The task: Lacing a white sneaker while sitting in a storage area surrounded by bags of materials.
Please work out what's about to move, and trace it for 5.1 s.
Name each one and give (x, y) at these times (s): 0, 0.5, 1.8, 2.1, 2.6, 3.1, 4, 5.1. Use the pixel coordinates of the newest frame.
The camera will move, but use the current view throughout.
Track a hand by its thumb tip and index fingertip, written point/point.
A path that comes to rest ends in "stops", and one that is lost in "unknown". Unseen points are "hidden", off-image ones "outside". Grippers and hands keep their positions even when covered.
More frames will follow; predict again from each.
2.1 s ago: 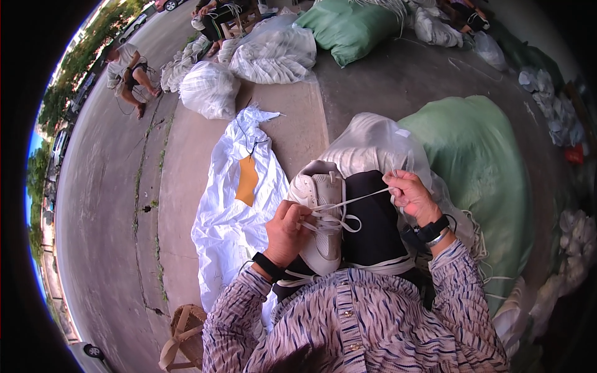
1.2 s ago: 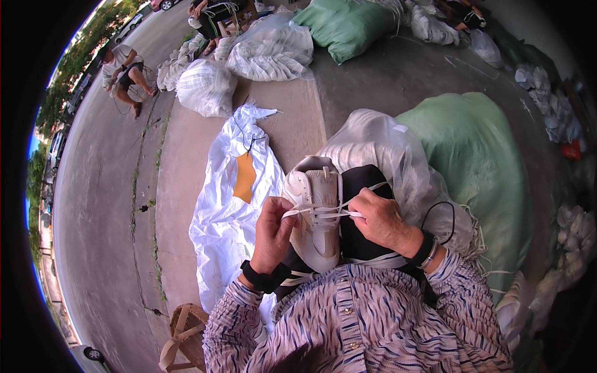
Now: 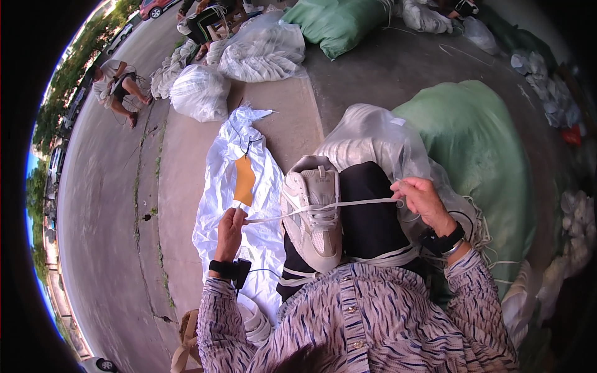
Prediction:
white sneaker: (312, 214) (311, 215) (313, 215) (313, 223) (311, 218) (324, 223) stops
white shoelace: (321, 208) (318, 212) (319, 213) (313, 219) (318, 217) (324, 216) (339, 212) (346, 210)
left hand: (239, 208)/(244, 215) (286, 210)/(288, 214) (293, 214)/(292, 204) (282, 215)/(289, 203) (292, 210)/(293, 205) (301, 193)/(302, 188) (316, 202)/(318, 200) (327, 201)/(327, 195)
right hand: (399, 185)/(394, 190) (350, 189)/(346, 187) (341, 203)/(335, 198) (329, 200)/(328, 194) (314, 211)/(313, 192) (322, 179)/(321, 177) (354, 166)/(346, 169) (369, 182)/(366, 179)

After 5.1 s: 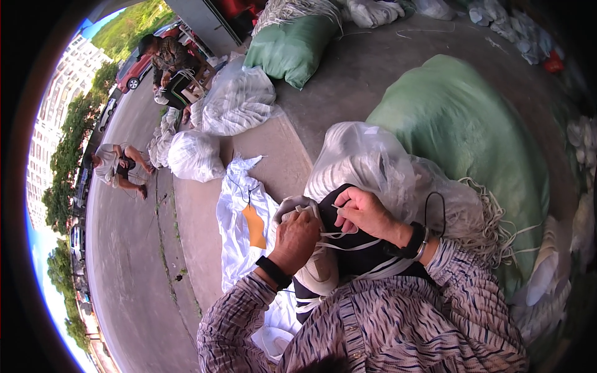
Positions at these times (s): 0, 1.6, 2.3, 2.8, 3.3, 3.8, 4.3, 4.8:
white sneaker: (313, 252) (308, 253) (307, 252) (308, 251) (306, 251) (297, 252) (297, 250) (302, 250)
white shoelace: (330, 239) (311, 248) (312, 247) (312, 247) (311, 244) (302, 244) stops
left hand: (313, 234)/(313, 229) (296, 239)/(295, 234) (295, 243)/(295, 239) (299, 243)/(296, 236) (295, 244)/(291, 240) (256, 252)/(265, 257) (169, 276)/(171, 271) (284, 257)/(290, 248)
right hand: (341, 209)/(339, 206) (314, 231)/(316, 229) (317, 232)/(320, 229) (313, 229)/(316, 228) (318, 233)/(324, 230) (345, 199)/(349, 213) (464, 146)/(460, 147) (325, 225)/(317, 217)

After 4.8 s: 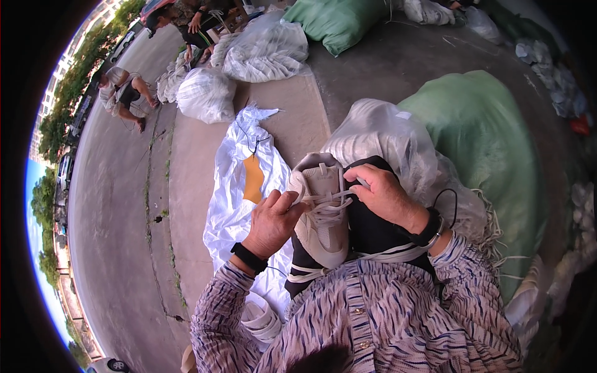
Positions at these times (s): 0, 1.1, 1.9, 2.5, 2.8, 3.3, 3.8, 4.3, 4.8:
left hand: (296, 214)/(307, 205) (299, 208)/(292, 210) (251, 194)/(250, 192) (221, 213)/(214, 199) (260, 209)/(267, 207) (283, 203)/(288, 202) (292, 209)/(297, 215) (300, 202)/(295, 204) (304, 201)/(305, 196)
right hand: (353, 190)/(347, 179) (348, 196)/(353, 191) (351, 193)/(351, 184) (396, 173)/(391, 162) (344, 184)/(343, 184) (346, 193)/(348, 196) (344, 195)/(342, 197) (348, 195)/(346, 193) (340, 193)/(335, 190)

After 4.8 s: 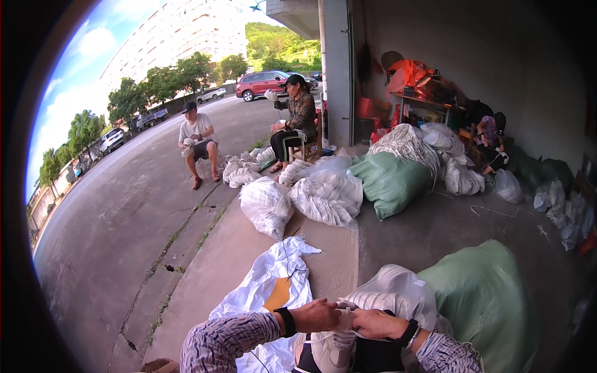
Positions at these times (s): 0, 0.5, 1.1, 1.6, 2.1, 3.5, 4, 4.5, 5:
white sneaker: (334, 341) (335, 341) (337, 338) (342, 329) (339, 332) stops
white shoelace: (343, 336) (347, 333) (345, 326) (353, 321) (350, 323) (346, 331) stops
left hand: (331, 325)/(332, 323) (343, 327)/(344, 324) (350, 310)/(354, 309) (350, 296)/(359, 295) (303, 287)/(311, 293) (301, 307)/(304, 308) (288, 280)/(295, 275) (326, 313)/(330, 308) (326, 321)/(326, 326)
right hand: (358, 328)/(355, 325) (358, 321)/(358, 321) (367, 291)/(362, 296) (400, 296)/(396, 294) (448, 275)/(444, 276) (365, 324)/(368, 324) (366, 324)/(362, 321) (360, 326)/(359, 325) (359, 314)/(359, 314)

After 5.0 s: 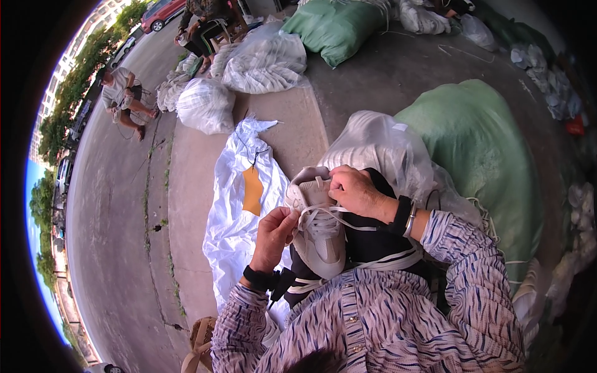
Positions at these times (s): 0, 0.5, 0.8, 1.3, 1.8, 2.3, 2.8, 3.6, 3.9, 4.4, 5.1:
left hand: (292, 211)/(296, 216) (294, 209)/(299, 210) (298, 213)/(302, 217) (302, 212)/(303, 220) (298, 209)/(305, 218) (302, 206)/(300, 214) (301, 207)/(299, 212) (293, 222)/(290, 215) (295, 214)/(294, 222) (292, 210)/(288, 202) (303, 216)/(301, 211)
right hand: (332, 185)/(333, 185) (358, 244)/(355, 235) (359, 191)/(357, 193) (349, 170)/(349, 177) (380, 114)/(377, 122) (328, 183)/(326, 188) (311, 199)/(306, 199) (364, 167)/(369, 165) (329, 206)/(335, 201) (333, 205)/(334, 206) (350, 210)/(344, 199)

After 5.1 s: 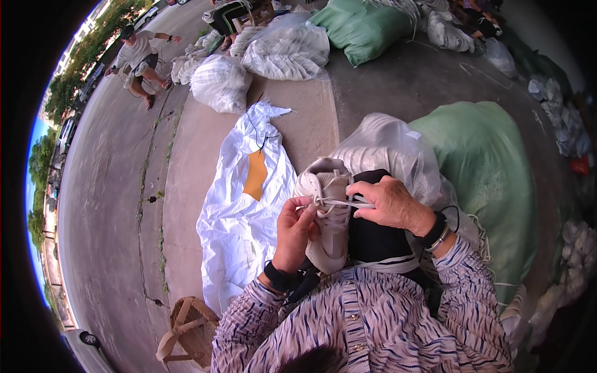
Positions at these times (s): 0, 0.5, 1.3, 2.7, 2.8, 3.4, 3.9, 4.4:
white shoelace: (336, 205) (341, 201) (335, 200) (343, 206) (342, 205) (344, 204) (346, 204) (350, 197)
left hand: (313, 206)/(311, 201) (315, 202)/(309, 201) (264, 171)/(259, 173) (326, 191)/(322, 178) (327, 189)/(324, 177) (325, 177)/(322, 175) (327, 178)/(330, 179) (334, 176)/(331, 175)
right hand: (361, 207)/(356, 195) (387, 182)/(379, 186) (371, 237)/(368, 230) (363, 202)/(363, 198) (363, 200)/(361, 196) (365, 196)/(366, 197) (392, 160)/(375, 167) (378, 160)/(363, 156)

